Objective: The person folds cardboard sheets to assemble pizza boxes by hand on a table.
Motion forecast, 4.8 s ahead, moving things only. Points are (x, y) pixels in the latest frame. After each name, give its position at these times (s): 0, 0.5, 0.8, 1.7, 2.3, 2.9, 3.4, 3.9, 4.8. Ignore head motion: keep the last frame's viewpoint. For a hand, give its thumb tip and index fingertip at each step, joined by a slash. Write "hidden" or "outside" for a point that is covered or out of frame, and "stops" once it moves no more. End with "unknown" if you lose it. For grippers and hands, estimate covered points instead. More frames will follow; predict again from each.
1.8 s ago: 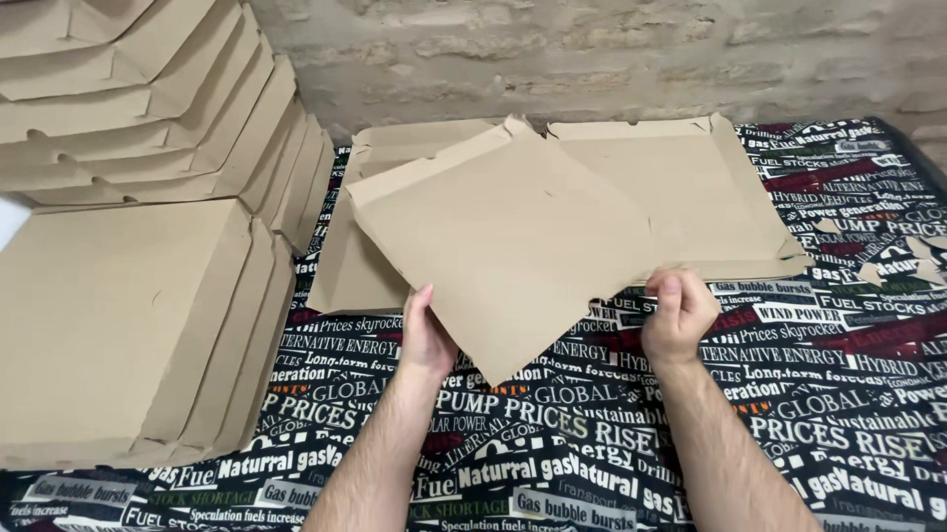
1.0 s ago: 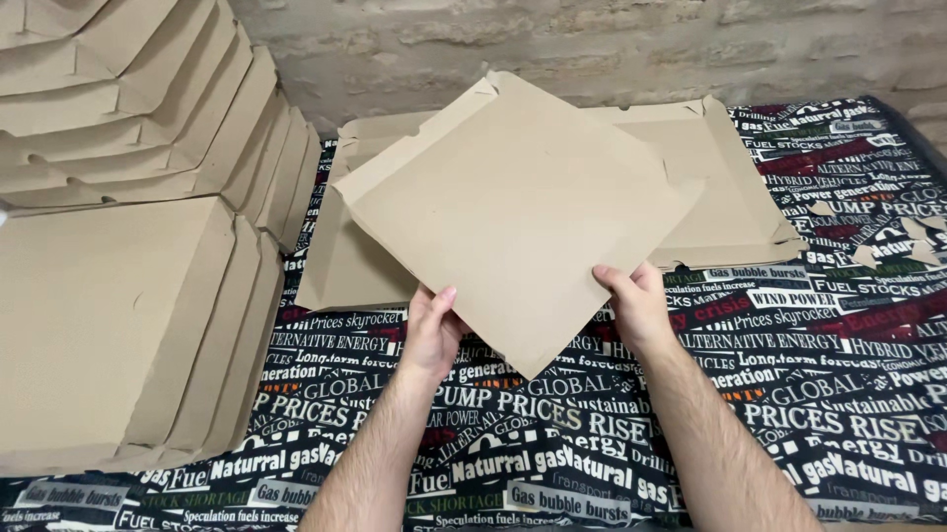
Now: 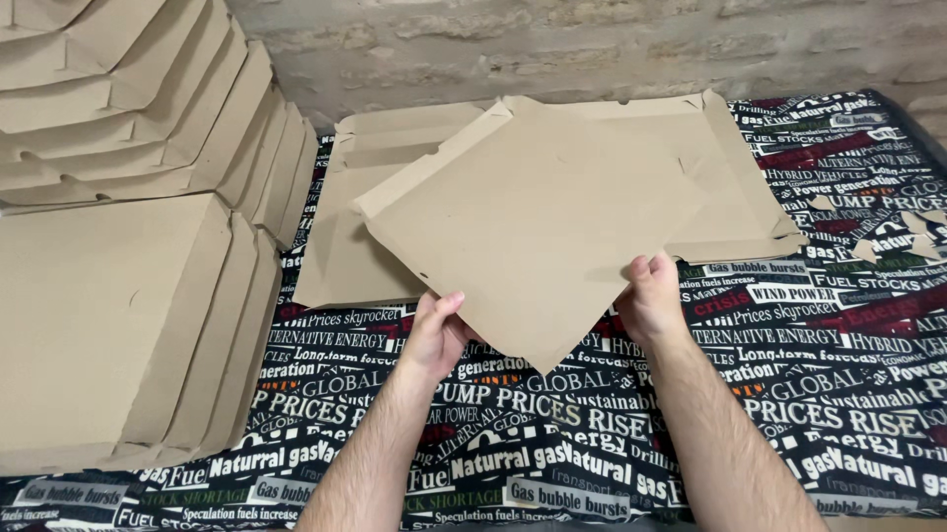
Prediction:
cardboard pizza box lid with round hole: (530, 229) (512, 229) (515, 218) (529, 210) (511, 215) (555, 280) (537, 277) (575, 196) (582, 211)
left hand: (459, 292)/(465, 282) (454, 279)/(448, 265) (474, 290)/(449, 266) (460, 288)/(447, 270) (419, 270)/(409, 254) (427, 259)/(429, 258) (398, 259)/(417, 251) (496, 320)/(465, 290) (524, 325)/(523, 321)
right hand: (635, 249)/(621, 244) (598, 278)/(602, 295) (609, 268)/(614, 261) (616, 248)/(623, 260) (597, 278)/(580, 275) (705, 250)/(664, 236) (656, 247)/(647, 240) (662, 239)/(641, 232) (634, 252)/(627, 249)

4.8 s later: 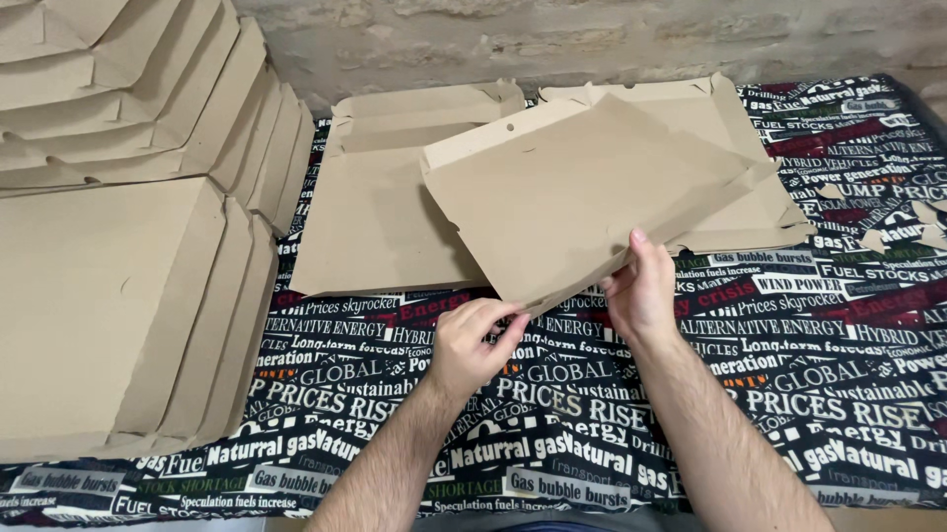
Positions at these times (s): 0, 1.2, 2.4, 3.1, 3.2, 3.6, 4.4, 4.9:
cardboard pizza box lid with round hole: (584, 197) (545, 180) (581, 198) (612, 176) (613, 176) (611, 177) (572, 172) (526, 189)
left hand: (524, 314)/(523, 310) (429, 264)/(431, 258) (370, 249)/(429, 255) (540, 324)/(527, 321) (533, 321)/(526, 325) (534, 322)/(528, 329) (450, 269)/(461, 265) (383, 251)/(402, 250)
right hand: (637, 239)/(630, 236) (599, 264)/(592, 249) (701, 205)/(675, 211) (657, 233)/(647, 227) (658, 238)/(646, 233) (659, 233)/(648, 228) (618, 251)/(619, 232) (620, 271)/(590, 219)

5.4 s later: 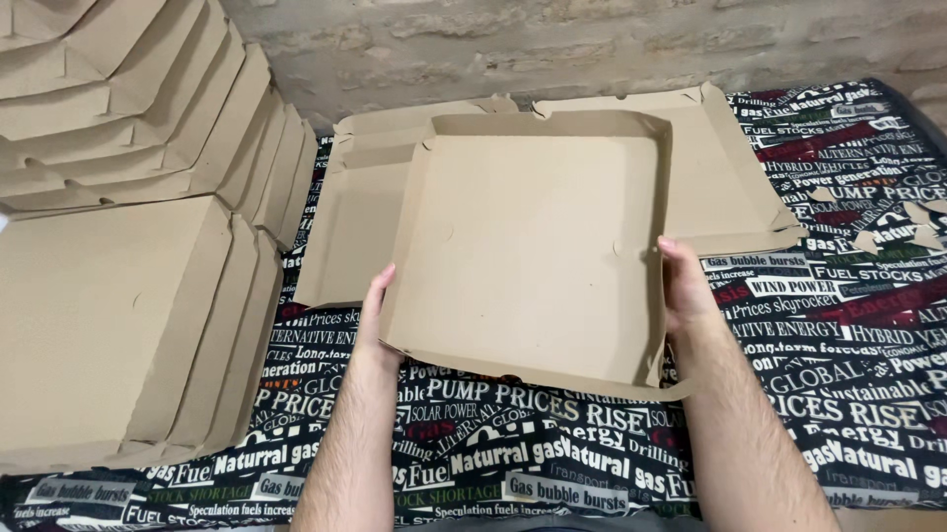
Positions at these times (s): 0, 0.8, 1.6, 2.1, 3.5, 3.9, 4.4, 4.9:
cardboard pizza box lid with round hole: (536, 248) (585, 183) (579, 182) (574, 183) (551, 240) (601, 188) (687, 88) (577, 63)
left hand: (392, 264)/(416, 267) (543, 328)/(539, 327) (536, 324)/(532, 330) (493, 296)/(482, 292) (418, 276)/(427, 257) (389, 258)/(398, 253) (355, 312)/(309, 286) (347, 306)/(329, 297)
right hand: (667, 238)/(643, 247) (645, 246)/(639, 232) (644, 243)/(634, 227) (652, 242)/(639, 221) (682, 228)/(669, 233) (721, 216)/(702, 226) (774, 140)/(788, 161) (637, 60)/(640, 62)

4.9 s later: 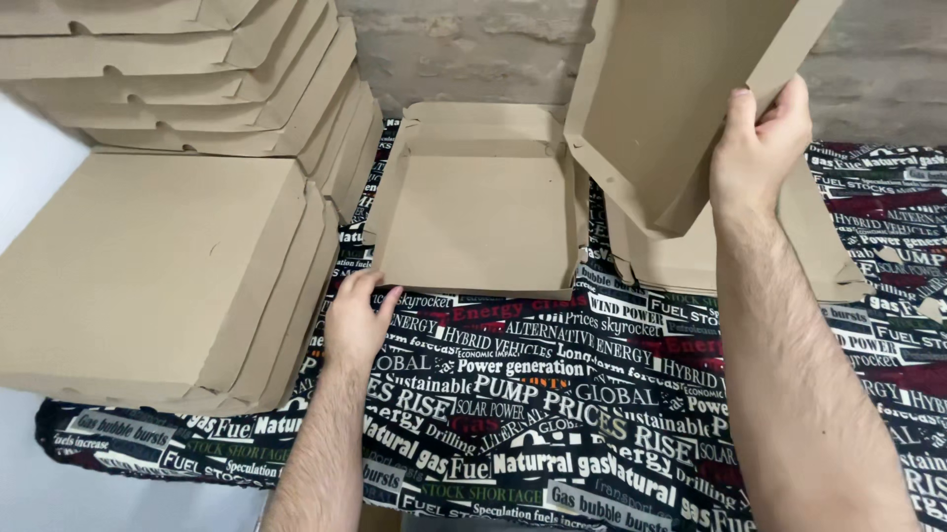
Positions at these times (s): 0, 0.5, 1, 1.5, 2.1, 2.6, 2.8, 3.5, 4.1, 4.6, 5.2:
cardboard pizza box lid with round hole: (684, 86) (628, 91) (492, 94) (453, 155) (467, 178) (473, 200) (471, 201) (477, 208) (475, 214) (459, 212) (267, 312)
left hand: (398, 288)/(380, 277) (398, 289)/(373, 266) (397, 289)/(372, 265) (399, 291)/(374, 266) (391, 286)/(347, 255) (380, 288)/(344, 255) (378, 287)/(341, 254) (393, 297)/(379, 258) (390, 275)/(368, 264) (450, 261)/(403, 265) (95, 477)/(82, 434)
right hand: (748, 92)/(751, 94) (669, 98)/(675, 75) (535, 135)/(535, 95) (471, 175)/(472, 145) (462, 231)/(451, 197) (459, 276)/(439, 247) (458, 280)/(437, 251) (477, 298)/(471, 268) (560, 273)/(578, 255) (555, 274)/(567, 258) (572, 275)/(562, 291)

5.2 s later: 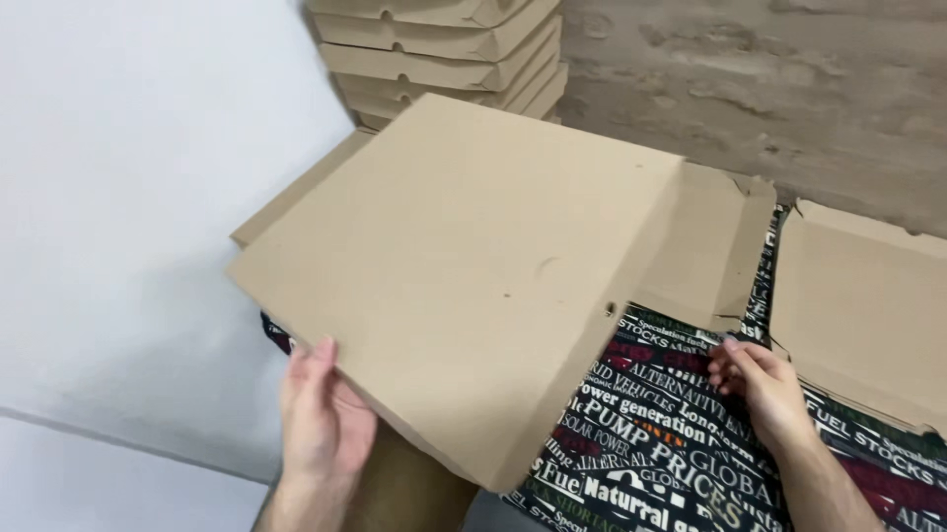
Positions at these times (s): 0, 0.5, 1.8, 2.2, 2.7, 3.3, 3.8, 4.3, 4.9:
cardboard pizza box lid with round hole: (462, 273) (359, 212) (370, 204) stops
flat cardboard pizza box blank: (703, 244) (703, 244) (703, 244) (703, 244) (703, 244) (655, 223) (701, 238) (749, 317) (758, 365)
left hand: (332, 343)/(331, 312) (285, 254)/(276, 265) (670, 325)/(671, 318) (669, 317)/(665, 302) (666, 313)/(663, 303) (649, 291)/(650, 295) (717, 306)/(720, 296) (730, 395)/(707, 372) (552, 269)/(580, 308)
right hand: (726, 342)/(708, 355) (722, 354)/(712, 358) (709, 391)/(707, 393) (712, 394)/(710, 394) (709, 393)/(708, 394) (708, 395)/(707, 395) (801, 365)/(768, 359) outside/(846, 352) (920, 386)/(862, 376)

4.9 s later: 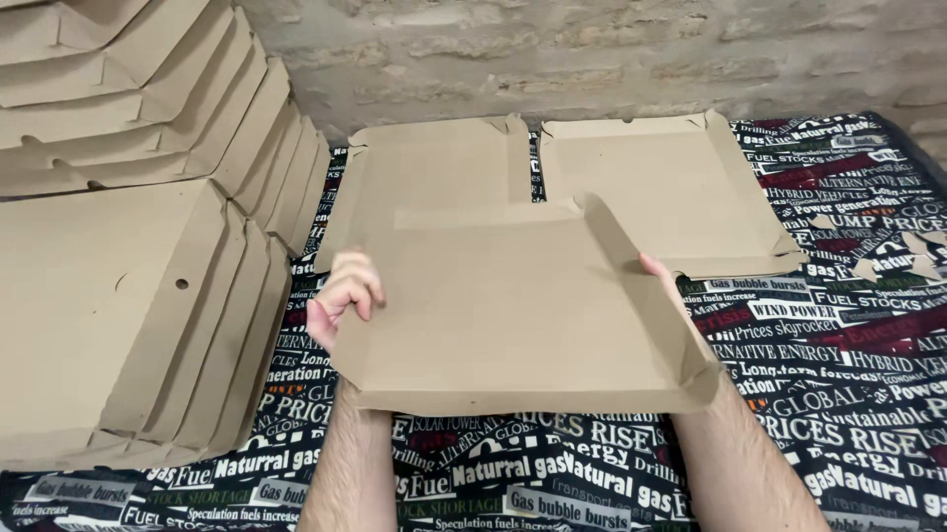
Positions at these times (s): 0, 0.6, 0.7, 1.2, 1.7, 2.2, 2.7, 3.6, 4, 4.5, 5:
flat cardboard pizza box blank: (518, 307) (559, 233) (573, 233) (587, 226) (581, 216) (538, 220) (555, 261) (584, 212) (588, 209) (586, 192) (566, 192)
left hand: (304, 302)/(365, 321) (460, 310)/(447, 289) (537, 376)/(513, 324) (544, 328)/(536, 329) (497, 299)/(464, 273) (427, 274)/(424, 263) (423, 277)/(422, 263) (540, 332)/(534, 321) (531, 324)/(526, 318) (534, 326)/(530, 324) (398, 281)/(440, 263)
right hand: (639, 260)/(615, 263) (641, 246)/(664, 263) (639, 250)/(649, 254) (625, 253)/(638, 252) (630, 258)/(645, 251) (718, 267)/(638, 241) (694, 255)/(669, 257) (634, 258)/(635, 262) (634, 257)/(634, 260) (621, 265)/(626, 261) (639, 266)/(636, 259)

